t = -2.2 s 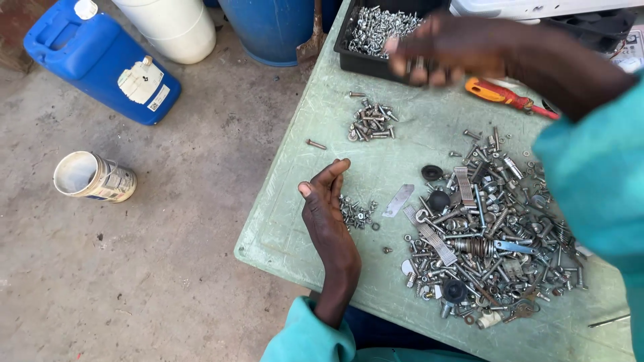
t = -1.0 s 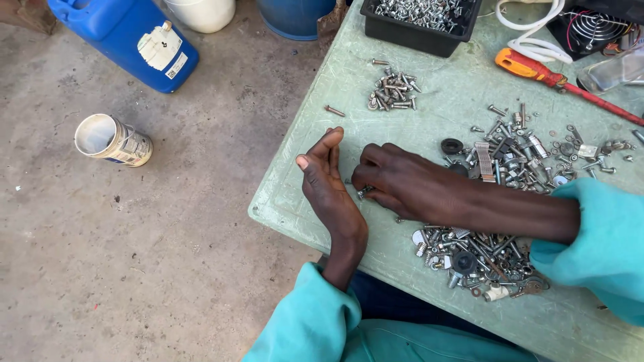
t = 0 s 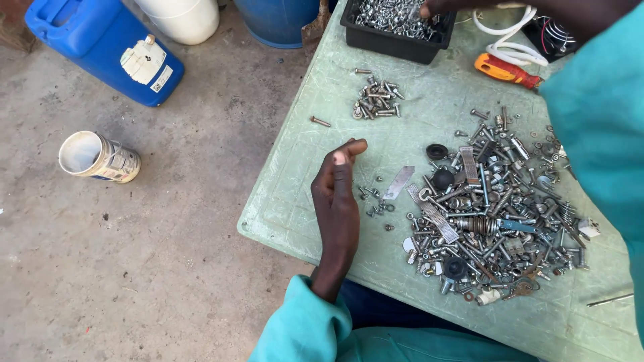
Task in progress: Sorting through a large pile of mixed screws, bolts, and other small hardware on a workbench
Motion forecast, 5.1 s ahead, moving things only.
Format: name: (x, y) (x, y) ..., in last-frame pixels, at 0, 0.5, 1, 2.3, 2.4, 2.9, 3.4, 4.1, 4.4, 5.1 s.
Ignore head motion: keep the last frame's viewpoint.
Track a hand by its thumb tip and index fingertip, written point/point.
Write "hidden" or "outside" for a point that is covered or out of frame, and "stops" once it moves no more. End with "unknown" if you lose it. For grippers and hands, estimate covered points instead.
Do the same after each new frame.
few small screws and nuts: (376, 199) (369, 197) (358, 194) (366, 179) (349, 193) (349, 191) (347, 191) (344, 192) (343, 198) (342, 211)
left hand: (335, 157)/(362, 145) (362, 206)/(358, 175) (355, 201)/(355, 193) (352, 193)/(358, 184) (350, 193)/(353, 186) (352, 195)/(358, 191) (334, 215)/(363, 195) (345, 182)/(349, 180) (351, 202)/(355, 188) (351, 213)/(352, 209)
right hand: (429, 71)/(408, 44) (384, 218)/(363, 186) (378, 196)/(375, 196) (391, 169)/(376, 157) (372, 188)/(366, 180) (384, 181)/(374, 181) (429, 38)/(424, 27) (377, 182)/(379, 176) (365, 176)/(369, 175) (367, 185)/(360, 180)

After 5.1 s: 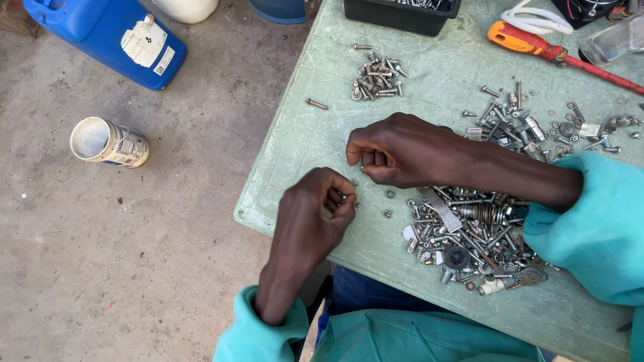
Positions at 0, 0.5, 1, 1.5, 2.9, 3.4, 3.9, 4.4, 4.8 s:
large pile of mixed hardware: (488, 201) (488, 201) (488, 201) (488, 201) (488, 201) (488, 201) (488, 201) (488, 201) (504, 202)
left hand: (351, 199)/(352, 195) (353, 225)/(369, 202) (350, 230)/(363, 219) (356, 219)/(360, 214) (390, 169)/(392, 160) outside (471, 140)/(485, 136) (476, 279)/(487, 212) (533, 293)/(531, 203)
right hand: (368, 170)/(361, 165) (361, 186)/(365, 191) (380, 176)/(364, 181) (368, 188)/(360, 186) (592, 77)/(589, 51) outside unknown

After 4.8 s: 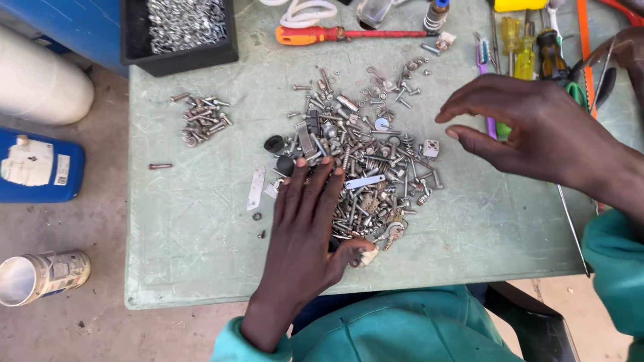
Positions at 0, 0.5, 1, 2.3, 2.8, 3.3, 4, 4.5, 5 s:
black plastic tray of screws: (181, 30) (181, 30) (181, 30) (139, 30) (295, 51) (325, 76) (346, 95) (349, 91) (346, 86)
large pile of mixed hardware: (354, 171) (361, 168) (345, 160) (318, 157) stops
left hand: (372, 247)/(340, 172) (385, 196)/(362, 138) (418, 178)/(385, 117) (106, 81)/(113, 87) (242, 85)/(231, 95) (268, 98)/(245, 109) (291, 114)/(277, 117) (296, 118)/(272, 127) (298, 114)/(273, 125)
right hand: (450, 137)/(438, 124) (417, 131)/(409, 119) (425, 125)/(417, 116) (485, 101)/(481, 100) (380, 32)/(372, 20) (336, 111)/(322, 111) (365, 48)/(358, 46) (378, 33)/(367, 34) (369, 92)/(355, 85)

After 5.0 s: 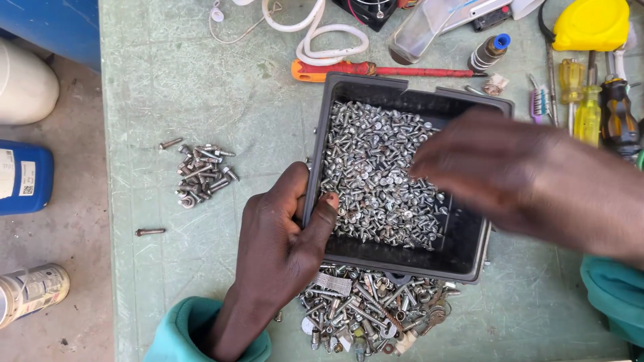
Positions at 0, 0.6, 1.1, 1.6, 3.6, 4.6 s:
black plastic tray of screws: (402, 176) (409, 178) (393, 173) (85, 55) (196, 73) (196, 73)
large pile of mixed hardware: (374, 302) (374, 302) (374, 302) (374, 302) (374, 302) (391, 240)
left hand: (334, 198)/(303, 217) (341, 199)/(306, 222) (323, 193)/(277, 224) (44, 136)/(25, 153) (315, 353)/(287, 282) (436, 317)/(383, 243)
right hand: (436, 191)/(415, 176) (455, 184)/(429, 178) (436, 246)/(409, 196) (560, 106)/(530, 72) (561, 223)/(535, 183) (442, 273)/(414, 250)

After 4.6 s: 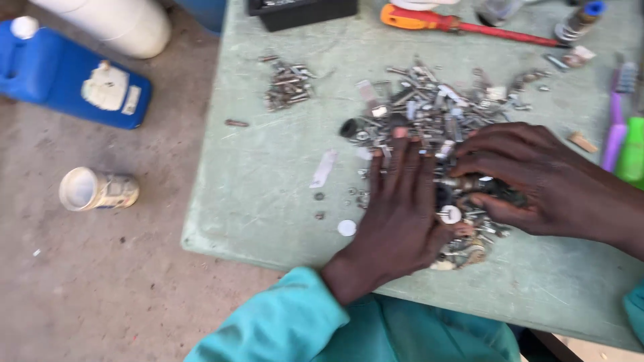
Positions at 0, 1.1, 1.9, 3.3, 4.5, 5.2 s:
small pile of long bolts: (288, 84) (288, 84) (325, 89) (367, 75) (361, 77) (361, 77)
single long bolt: (236, 123) (244, 120) hidden hidden (283, 139) (283, 139)
silver hex-head screw: hidden hidden hidden hidden (431, 39) (420, 76)
left hand: (463, 225)/(431, 157) (273, 128)/(234, 85) (311, 76)/(316, 54) (360, 15)/(396, 18) (350, 64)/(357, 53) (355, 17)/(357, 5)
right hand: (477, 202)/(456, 173) (498, 181)/(487, 155) (500, 183)/(482, 160) (396, 91)/(394, 86) (435, 20)/(412, 47) (406, 39)/(387, 75)

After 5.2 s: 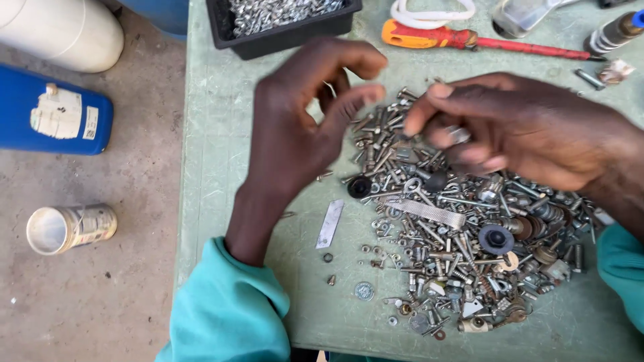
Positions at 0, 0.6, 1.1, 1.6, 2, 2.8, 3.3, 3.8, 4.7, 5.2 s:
silver hex-head screw: (458, 135) hidden hidden (492, 78) (497, 76) (497, 99) (491, 111) (498, 89) (434, 155) hidden
silver hex-head screw: hidden hidden hidden hidden (477, 65) (456, 114) (469, 128) (449, 144) (422, 167) hidden
left hand: (383, 84)/(383, 67) (377, 133)/(393, 125) (357, 125)/(375, 113) (376, 139)/(373, 125) (387, 127)/(387, 118) (464, 126)/(454, 107) (463, 122)/(465, 114) (451, 108)/(452, 104) (402, 93)/(484, 116) (398, 72)/(404, 86)
right hand: (438, 89)/(413, 130) (511, 30)/(485, 49) (452, 136)/(409, 137) (490, 44)/(454, 48) (486, 60)/(451, 54) (509, 117)/(497, 97) (494, 125)/(496, 109) (513, 99)/(493, 106) (561, 114)/(510, 63) (525, 93)/(487, 72)

